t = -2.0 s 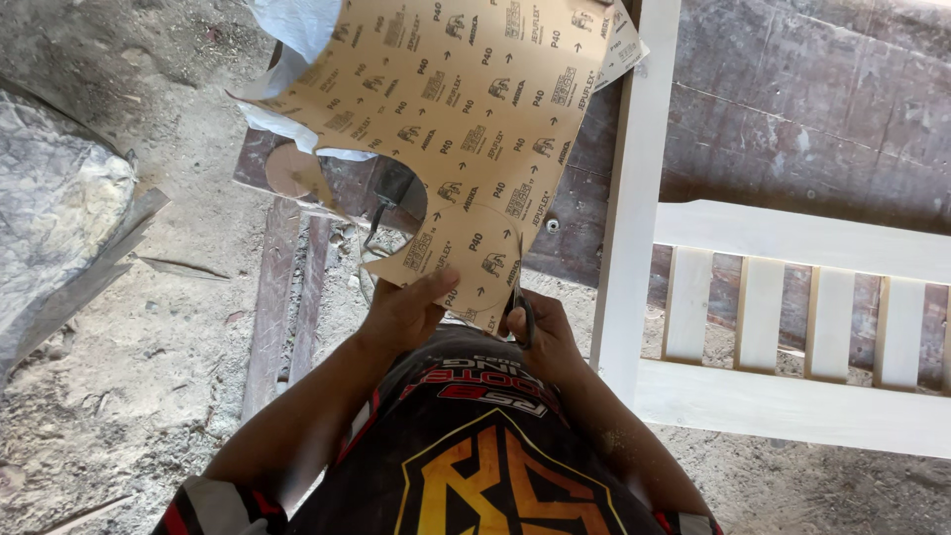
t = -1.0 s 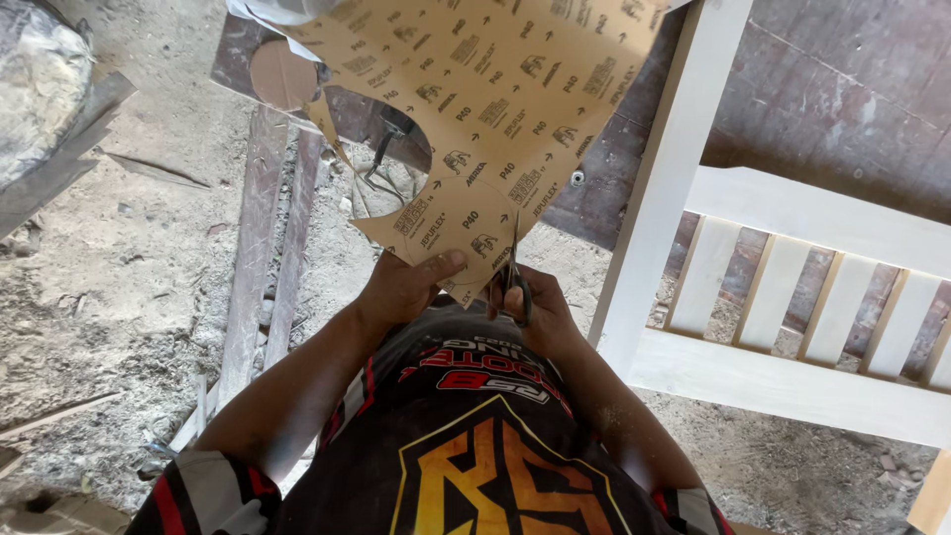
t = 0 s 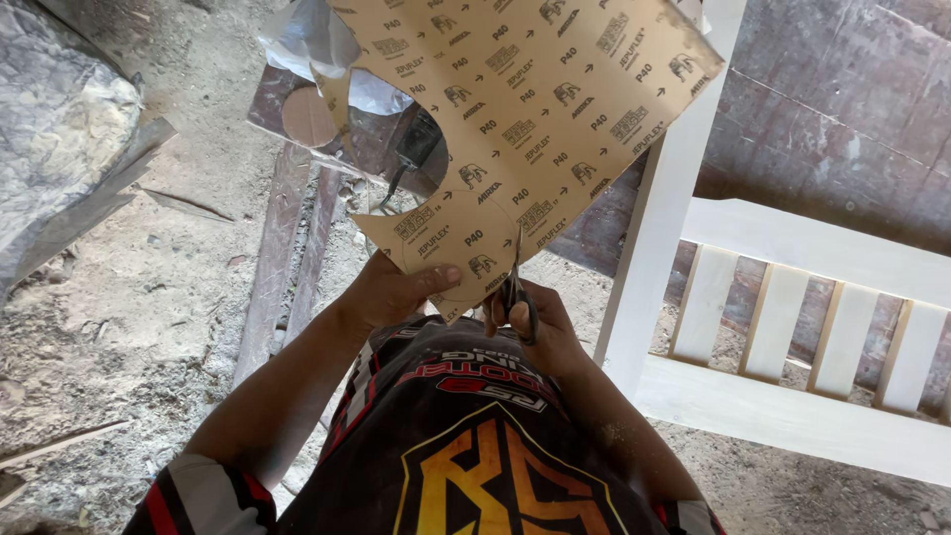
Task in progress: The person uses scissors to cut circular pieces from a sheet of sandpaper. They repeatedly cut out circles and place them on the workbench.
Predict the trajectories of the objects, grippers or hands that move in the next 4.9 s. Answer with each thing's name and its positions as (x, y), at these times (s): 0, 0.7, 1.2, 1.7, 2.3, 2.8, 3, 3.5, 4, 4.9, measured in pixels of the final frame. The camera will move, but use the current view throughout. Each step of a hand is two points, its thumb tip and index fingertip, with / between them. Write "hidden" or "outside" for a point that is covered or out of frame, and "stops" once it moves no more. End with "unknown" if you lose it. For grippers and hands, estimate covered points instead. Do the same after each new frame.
black-handled scissors: (516, 288) (511, 291) (508, 290) (506, 290) (508, 287) (507, 282) (505, 280) (510, 277) (518, 273) (504, 255)
large sandpaper sheet: (528, 111) (534, 107) (544, 108) (546, 113) (560, 109) (563, 114) (563, 115) (605, 122) (639, 125) (650, 129)
left hand: (450, 273)/(463, 253) (446, 280)/(461, 261) (438, 280)/(451, 262) (434, 278)/(447, 255) (434, 274)/(446, 251) (433, 270)/(446, 244) (428, 270)/(448, 245) (445, 234)/(460, 219) (464, 220)/(472, 216) (452, 205)/(456, 199)
right hand: (526, 311)/(497, 323) (538, 312)/(487, 313) (532, 316)/(495, 328) (526, 314)/(496, 326) (527, 311)/(502, 327) (534, 295)/(497, 317) (530, 301)/(502, 321) (500, 299)/(499, 300) (535, 299)/(497, 274) (533, 272)/(488, 273)

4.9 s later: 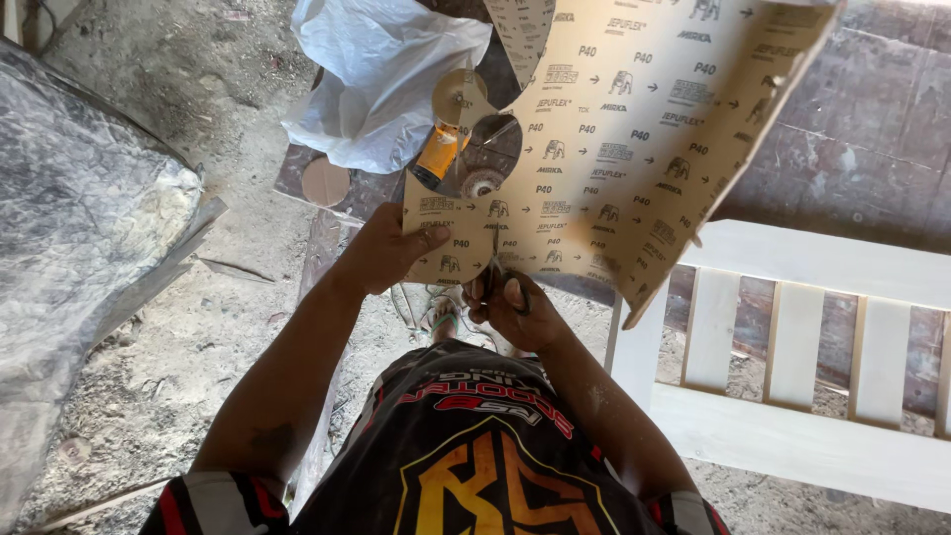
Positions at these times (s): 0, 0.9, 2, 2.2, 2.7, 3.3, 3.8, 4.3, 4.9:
black-handled scissors: (495, 272) (491, 275) (587, 299) (600, 316) (613, 338) (680, 342) (599, 309) (602, 281) (606, 278)
large sandpaper sheet: (617, 149) (594, 150) (636, 156) (687, 173) (629, 188) (573, 164) (480, 147) (480, 153) (487, 146)
left hand: (446, 232)/(452, 228) (445, 238)/(454, 237) (509, 243)/(552, 210) (552, 206)/(594, 214) (577, 251)/(550, 259) (579, 235)/(574, 246) (561, 180)/(574, 187) (558, 190)/(586, 198) (567, 192)/(588, 195)
right hand: (521, 284)/(484, 291) (502, 289)/(479, 304) (570, 314)/(564, 318) (586, 331)/(581, 334) (604, 361)/(602, 363) (670, 374)/(680, 372) (587, 319)/(585, 308) (592, 299)/(582, 285) (591, 299)/(590, 312)

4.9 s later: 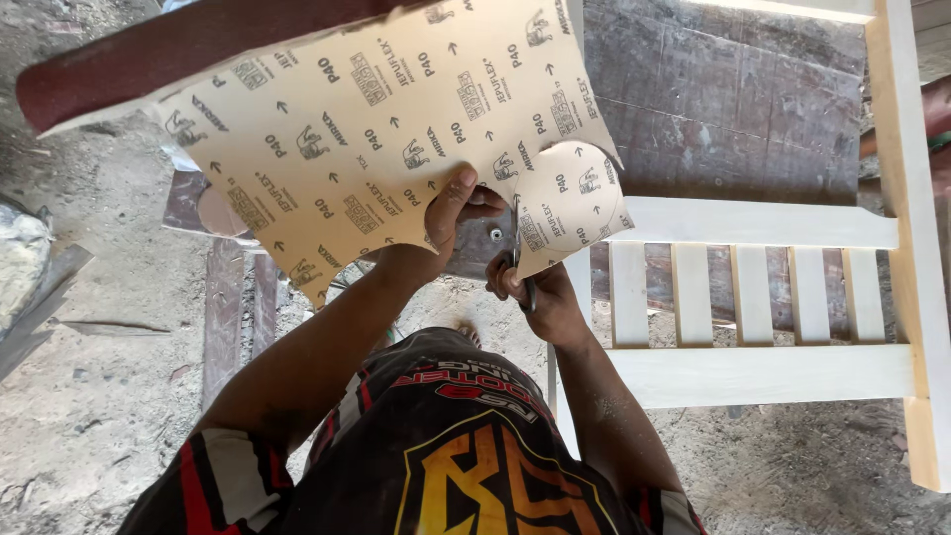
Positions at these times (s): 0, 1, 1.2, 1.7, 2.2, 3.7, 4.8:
black-handled scissors: (517, 253) (510, 256) (509, 254) (511, 266) (506, 261) (510, 276) (531, 260)
large sandpaper sheet: (371, 134) (369, 147) (367, 153) (372, 161) (374, 184) (377, 210) (431, 189)
left hand: (464, 172)/(485, 173) (462, 185)/(487, 192) (463, 188)/(490, 197) (468, 203)/(496, 212) (461, 216)/(490, 220) (466, 239)/(494, 241) (446, 445)/(456, 375)

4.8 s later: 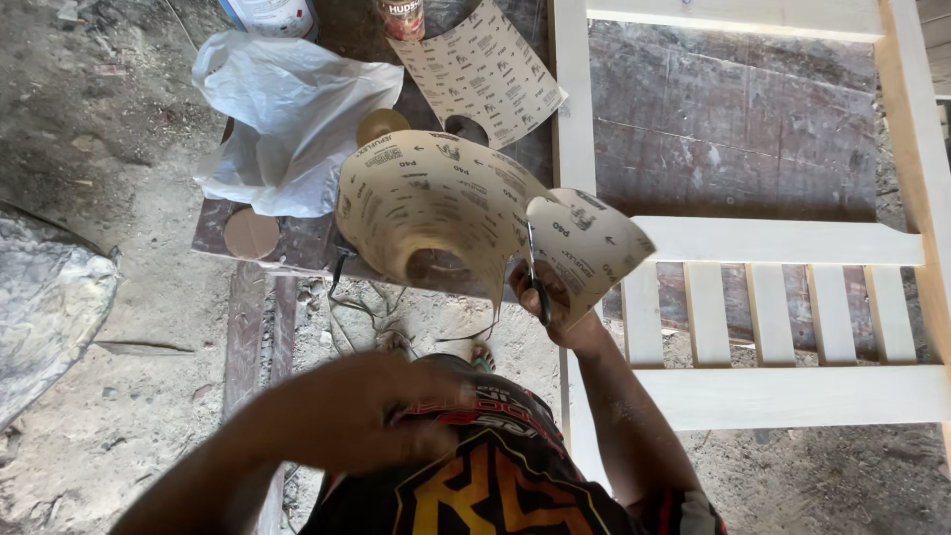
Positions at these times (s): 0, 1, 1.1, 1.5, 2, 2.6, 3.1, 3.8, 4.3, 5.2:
black-handled scissors: (535, 278) (527, 249) (526, 248) (522, 246) (518, 237) (502, 240) (487, 245) (644, 329) (579, 355) (502, 251)
large sandpaper sheet: (446, 208) (412, 218) (411, 215) (411, 222) (398, 228) (385, 226) (367, 223) (420, 93) (374, 58) (305, 111)
small rounded sandpaper piece: hidden (575, 181) (572, 182) (573, 179) (568, 169) (548, 170) (527, 179) (375, 102) (304, 66) (407, 248)
left hand: (449, 440)/(461, 380) (563, 145)/(537, 136) (563, 144)/(538, 135) (557, 142)/(534, 135) (553, 136)/(530, 132) (526, 136)/(517, 133) (507, 144)/(503, 146) outside (299, 87)/(313, 101) (385, 245)/(401, 249)
right hand: (527, 295)/(522, 291) (518, 258)/(517, 269) (516, 258)/(516, 270) (516, 256)/(508, 267) (511, 246)/(506, 257) (487, 246)/(481, 252) (469, 244)/(464, 231) (640, 329)/(612, 315) (578, 359)/(555, 356) (470, 268)/(468, 259)

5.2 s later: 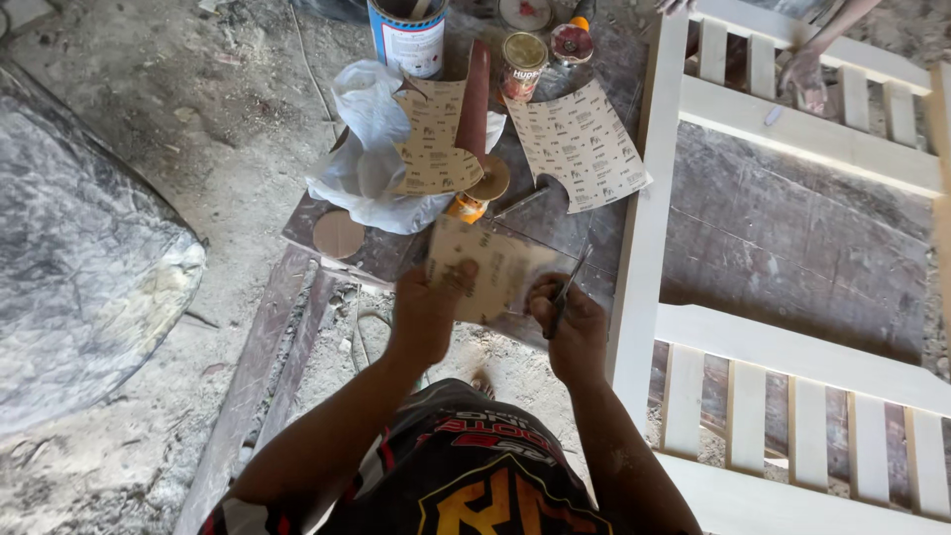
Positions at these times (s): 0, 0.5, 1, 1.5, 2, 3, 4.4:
black-handled scissors: (565, 291) (529, 320) (532, 319) (533, 318) (534, 317) (534, 318) (531, 329)
small rounded sandpaper piece: (487, 272) (490, 279) (491, 269) (492, 268) (490, 269) (485, 278) (483, 291)
left hand: (471, 265)/(480, 272) (480, 276)/(483, 272) (481, 269)/(483, 267) (482, 269)/(485, 265) (482, 271)/(486, 267) (474, 280)/(485, 275) (477, 287)/(483, 292)
right hand: (534, 301)/(532, 293) (522, 343)/(497, 322) (523, 342)/(510, 328) (533, 339)/(508, 325) (525, 338)/(520, 337) (529, 343)/(519, 338) (529, 351)/(502, 330)

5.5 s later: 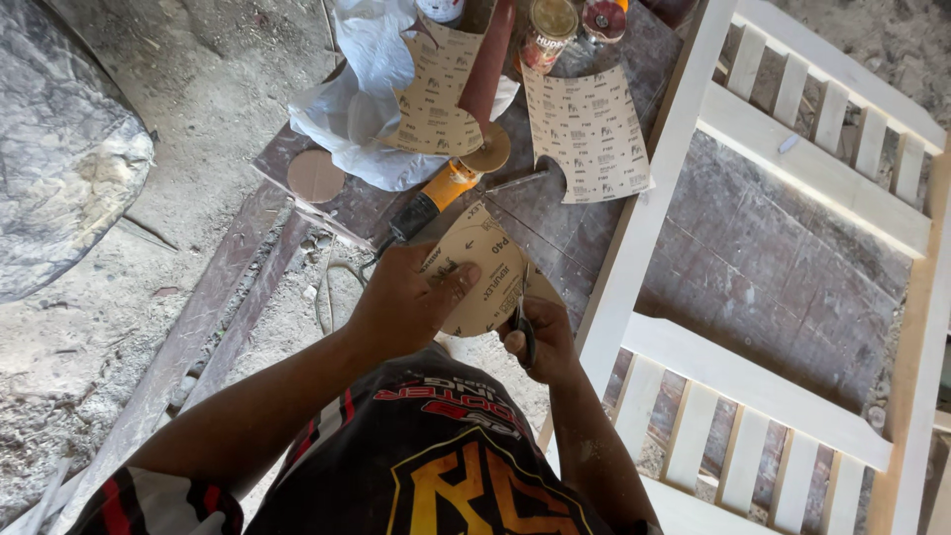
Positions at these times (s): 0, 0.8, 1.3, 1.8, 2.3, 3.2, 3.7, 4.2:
black-handled scissors: (522, 315) (524, 323) (519, 323) (522, 325) (448, 319) (419, 321) (423, 314) (429, 315)
small rounded sandpaper piece: (478, 273) (479, 287) (475, 292) (475, 292) (327, 310) (358, 285) stops
left hand: (474, 272)/(477, 277) (479, 287)/(479, 290) (472, 288)/(472, 288) (473, 290)/(476, 287) (332, 314)/(333, 292) (361, 284)/(352, 274) (362, 278)/(357, 272) (368, 282)/(362, 272)
right hand: (514, 340)/(508, 338) (513, 349)/(511, 342) (514, 348)/(505, 346) (518, 352)/(509, 346) (449, 343)/(441, 342) (400, 346)/(402, 326) (409, 335)/(414, 329) (417, 339)/(416, 325)

